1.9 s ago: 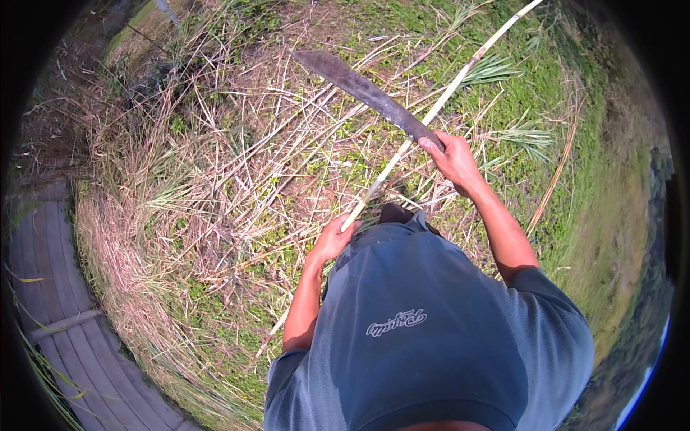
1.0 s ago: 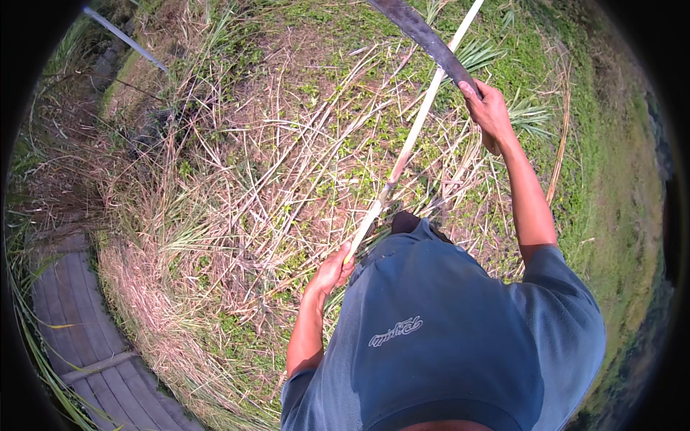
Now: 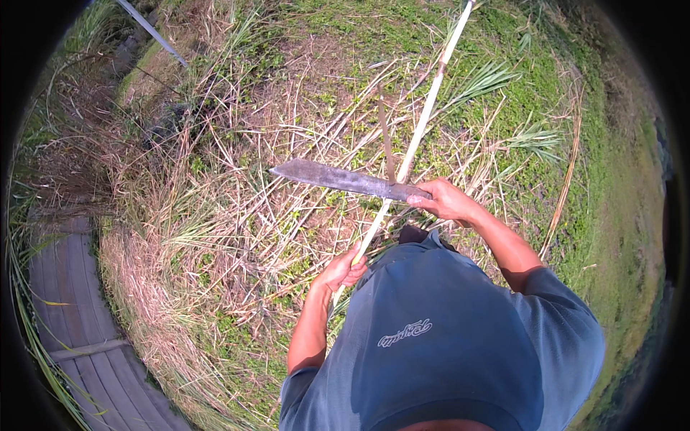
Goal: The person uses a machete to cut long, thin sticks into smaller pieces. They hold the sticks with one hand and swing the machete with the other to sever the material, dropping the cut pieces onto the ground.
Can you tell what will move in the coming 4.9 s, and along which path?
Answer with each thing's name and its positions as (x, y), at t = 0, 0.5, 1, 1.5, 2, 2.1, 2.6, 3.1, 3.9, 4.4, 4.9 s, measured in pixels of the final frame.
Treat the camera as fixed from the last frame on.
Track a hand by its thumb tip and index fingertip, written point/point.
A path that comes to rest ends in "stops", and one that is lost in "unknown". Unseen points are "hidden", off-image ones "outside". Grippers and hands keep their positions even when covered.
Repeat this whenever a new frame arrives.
machete with wooden handle: (364, 184) (405, 73) (415, 62) (417, 47) (398, 100) (380, 129) (402, 102) (435, 95) (355, 188) (438, 74) (482, 24)
long pale cane stalk: (388, 201) (387, 171) (389, 180) (387, 191) (386, 193) (385, 193) (390, 185) (387, 201) (375, 218) (384, 212) (394, 207)
left hand: (358, 240)/(353, 268) (362, 245)/(360, 251) (348, 248)/(346, 272) (352, 249)/(349, 271) (352, 250)/(346, 273) (350, 249)/(344, 271) (359, 250)/(354, 271) (358, 267)/(351, 281) (367, 245)/(359, 248) (378, 242)/(369, 245) (359, 281)/(356, 285)
right hand: (410, 201)/(420, 203) (441, 115)/(447, 127) (450, 101)/(453, 109) (456, 89)/(460, 100) (435, 134)/(444, 144) (420, 160)/(428, 166) (436, 138)/(441, 145) (455, 128)/(461, 141) (398, 211)/(408, 212) (421, 120)/(429, 123) (456, 50)/(462, 55)

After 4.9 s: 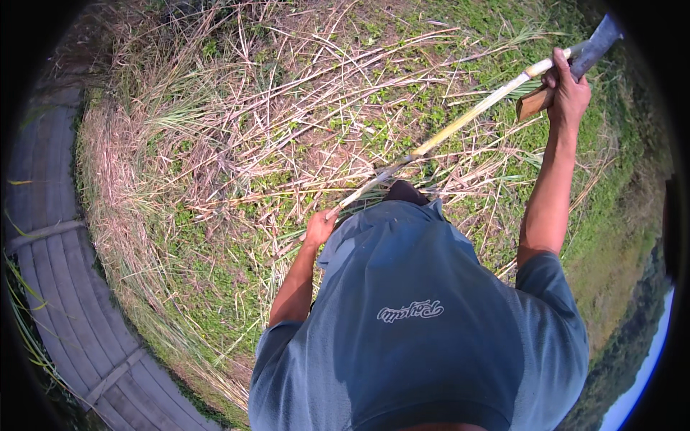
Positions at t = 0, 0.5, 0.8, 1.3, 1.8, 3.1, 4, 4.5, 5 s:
machete with wooden handle: (590, 54) (551, 52) (562, 53) (593, 60) (605, 67) (584, 30) (606, 47) (615, 55) (524, 100)
long pale cane stalk: (415, 154) (411, 152) (412, 154) (423, 142) (431, 134) (434, 134) (447, 124) (411, 26) outside
left hand: (339, 214)/(334, 217) (373, 169)/(376, 181) (347, 152)/(355, 167) (363, 185)/(357, 169) (318, 154)/(332, 165) (351, 206)/(341, 194) (350, 188)/(349, 182) (385, 57)/(379, 78) outside
right hand: (554, 53)/(555, 61) (511, 71)/(513, 78) (520, 77)/(520, 80) (552, 70)/(552, 71) (565, 67)/(566, 69) (552, 39)/(557, 51) (572, 40)/(574, 55) (598, 44)/(579, 31) (510, 138)/(526, 120)

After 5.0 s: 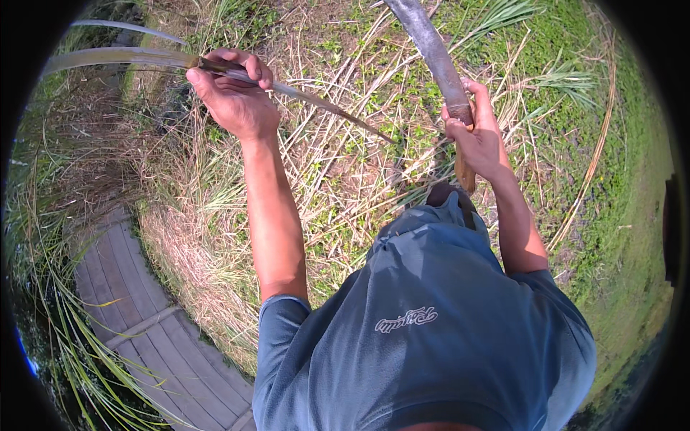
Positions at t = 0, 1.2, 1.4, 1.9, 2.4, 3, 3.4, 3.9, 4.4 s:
machete with wooden handle: (440, 65) (421, 131) (381, 151) (383, 149) (369, 168) (396, 139) (408, 143) (424, 145) (432, 145)
long pale cane stalk: (199, 62) (341, 138) (334, 157) (336, 160) (277, 208) (292, 204) (286, 219) (300, 232) (301, 205)
left hand: (179, 79)/(229, 58) (240, 202)/(300, 178) (243, 227)/(297, 199) (248, 224)/(300, 199) (195, 232)/(239, 227) (207, 226)/(261, 232) (211, 231)/(252, 252) (224, 261)/(264, 269) (240, 224)/(264, 248)
right hand: (448, 119)/(457, 84) (455, 153)/(433, 135) (459, 170)/(432, 148) (455, 170)/(429, 147) (435, 184)/(407, 167) (434, 160)/(412, 146) (436, 158)/(419, 148) (443, 151)/(434, 145) (446, 147)/(441, 142)

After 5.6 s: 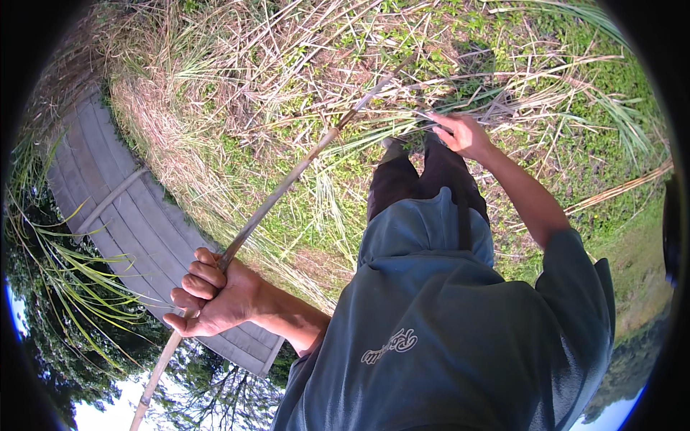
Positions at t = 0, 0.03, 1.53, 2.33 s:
machete with wooden handle: (397, 110) (382, 110) (413, 69) (398, 90)
long pale cane stalk: (235, 247) (230, 241) (289, 188) (283, 193)
left hand: (163, 317)/(201, 304) (160, 314)/(197, 302) (167, 307)/(181, 312) (175, 300)/(183, 301)
right hand: (439, 130)/(430, 113) (437, 137)/(425, 119) (437, 89)/(431, 80) (438, 101)/(428, 90)

